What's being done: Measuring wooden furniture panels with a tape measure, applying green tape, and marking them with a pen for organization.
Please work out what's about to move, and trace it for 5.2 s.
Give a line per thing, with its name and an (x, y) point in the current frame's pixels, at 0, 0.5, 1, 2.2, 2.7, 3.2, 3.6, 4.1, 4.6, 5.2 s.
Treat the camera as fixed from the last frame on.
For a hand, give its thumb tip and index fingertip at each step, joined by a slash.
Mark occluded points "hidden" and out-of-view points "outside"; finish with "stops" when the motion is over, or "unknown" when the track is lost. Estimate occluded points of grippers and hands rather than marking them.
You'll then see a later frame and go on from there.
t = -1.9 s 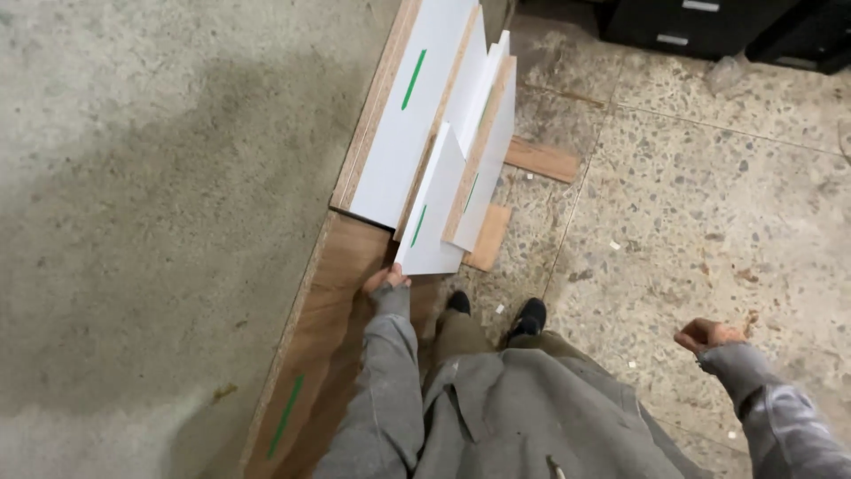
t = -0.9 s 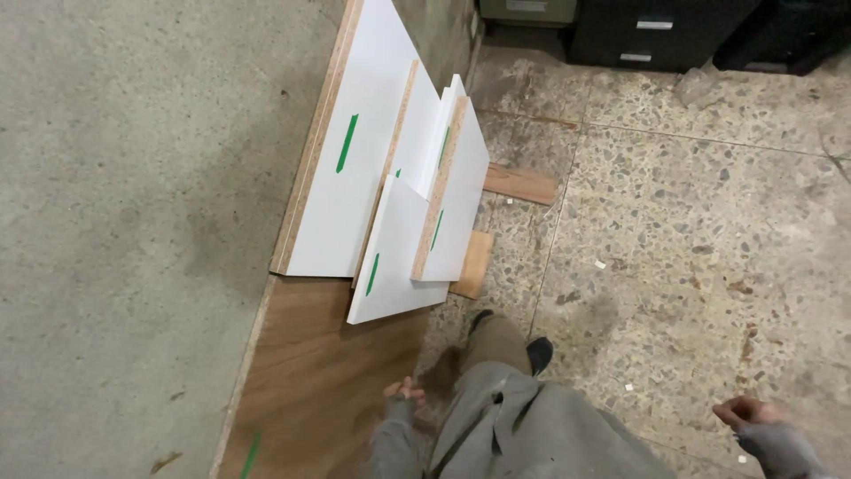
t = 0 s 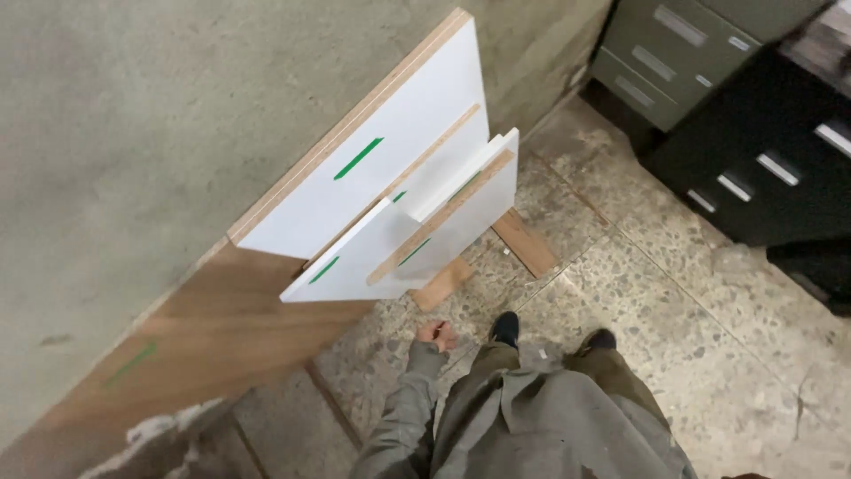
left hand: (445, 323)/(446, 320) (507, 426)/(511, 432) (453, 381)/(455, 380) (441, 348)/(441, 348) (425, 371)/(430, 370) (395, 372)/(400, 369) (388, 355)/(393, 353) (361, 327)/(347, 321) (366, 298)/(346, 290) (356, 259)/(321, 241)
right hand: (761, 445)/(764, 449) (819, 261)/(823, 267) (708, 225)/(716, 230) (707, 213)/(704, 208) (721, 259)/(721, 253) (715, 278)/(711, 271) (651, 227)/(643, 220) (497, 146)/(490, 141) (493, 136)/(487, 131) (498, 180)/(491, 176)

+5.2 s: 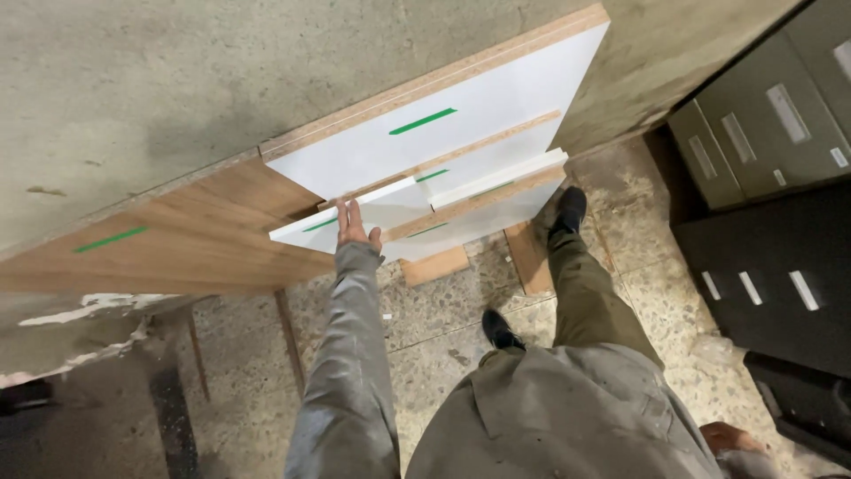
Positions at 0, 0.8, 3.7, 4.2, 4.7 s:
right hand: (553, 218)/(545, 208) (571, 372)/(562, 358) unknown

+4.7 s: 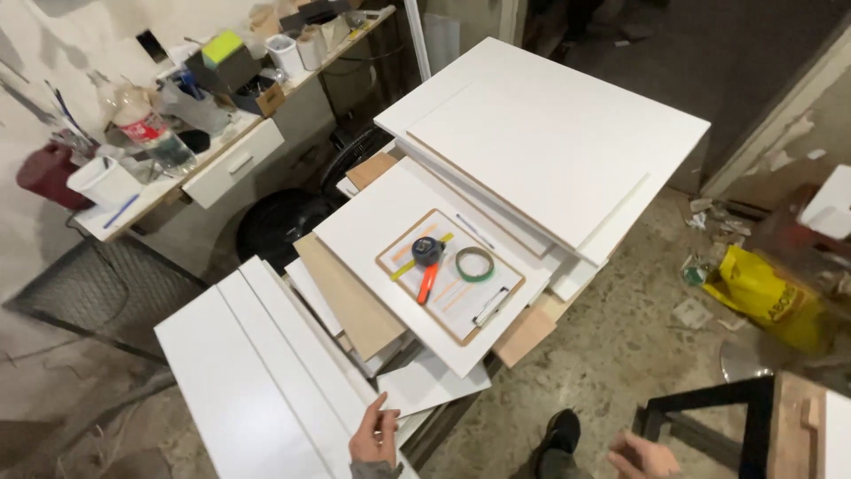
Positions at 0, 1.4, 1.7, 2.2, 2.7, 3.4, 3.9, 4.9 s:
black and blue tape measure: (425, 250) (644, 228) (666, 211) (671, 163) (510, 108) (429, 136) (484, 177) (675, 163)
left hand: (388, 413)/(382, 396) (655, 196)/(618, 207) (620, 217)/(584, 219) (613, 237)/(594, 226) (606, 258)/(591, 246) (612, 259)/(566, 262) (620, 237)/(586, 258) (581, 245)/(564, 251)
right hand: (613, 451)/(616, 451) (651, 223)/(619, 189) (668, 212)/(645, 191) (673, 164)/(653, 166) (528, 103)/(517, 93) (461, 127)/(442, 122) (521, 154)/(492, 156) (685, 173)/(678, 165)

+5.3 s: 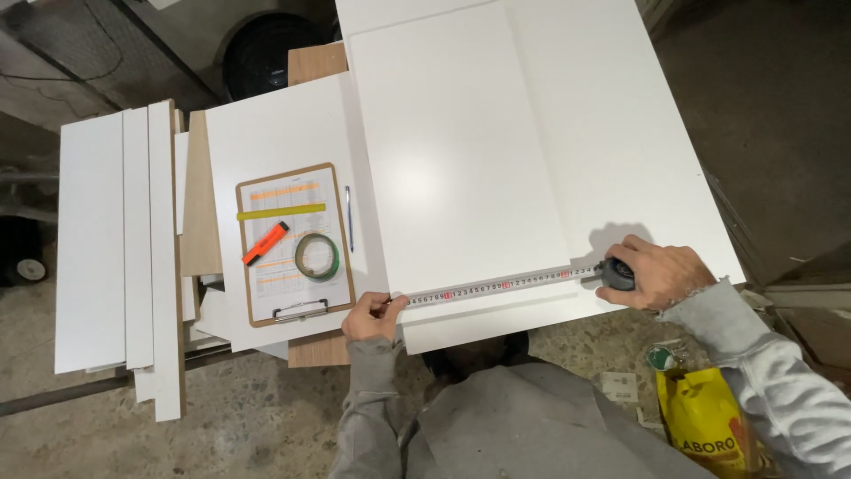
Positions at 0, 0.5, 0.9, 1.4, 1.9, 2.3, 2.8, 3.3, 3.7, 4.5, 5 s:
right hand: (599, 296)/(615, 255) (601, 297)/(622, 262) (602, 298)/(628, 257) (604, 295)/(632, 256) (604, 295)/(632, 258) (605, 296)/(631, 258) (605, 296)/(631, 258) (604, 296)/(631, 259) (605, 304)/(597, 262) (610, 302)/(583, 259) (613, 299)/(597, 271)

